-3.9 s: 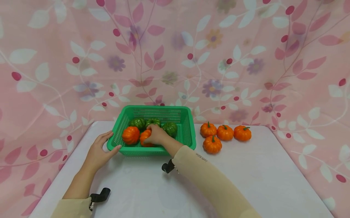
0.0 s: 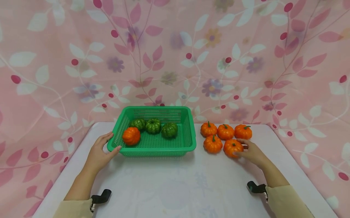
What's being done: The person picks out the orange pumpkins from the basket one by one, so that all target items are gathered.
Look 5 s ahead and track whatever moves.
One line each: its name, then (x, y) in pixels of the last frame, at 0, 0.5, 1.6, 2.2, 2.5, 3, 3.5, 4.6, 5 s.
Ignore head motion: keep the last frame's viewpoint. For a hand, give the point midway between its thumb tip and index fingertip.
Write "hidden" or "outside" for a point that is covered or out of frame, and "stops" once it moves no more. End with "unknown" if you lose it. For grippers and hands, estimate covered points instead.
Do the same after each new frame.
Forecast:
right hand: (234, 146) (233, 145) (233, 136) (193, 126) (172, 126) (146, 124) (129, 125) (127, 134) (127, 135)

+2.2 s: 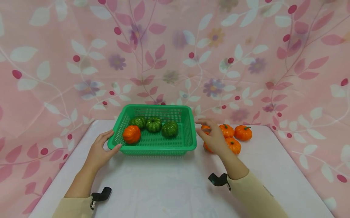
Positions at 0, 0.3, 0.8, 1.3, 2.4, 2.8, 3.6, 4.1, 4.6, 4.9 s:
orange pumpkin: (132, 134) (132, 134) (132, 134) (132, 134) (132, 136) (132, 138) (139, 133) (155, 133) (188, 126) (209, 126)
right hand: (195, 126) (173, 125) (147, 123) (130, 123) (128, 133) (127, 133) (136, 130) (153, 130) (188, 124) (210, 123)

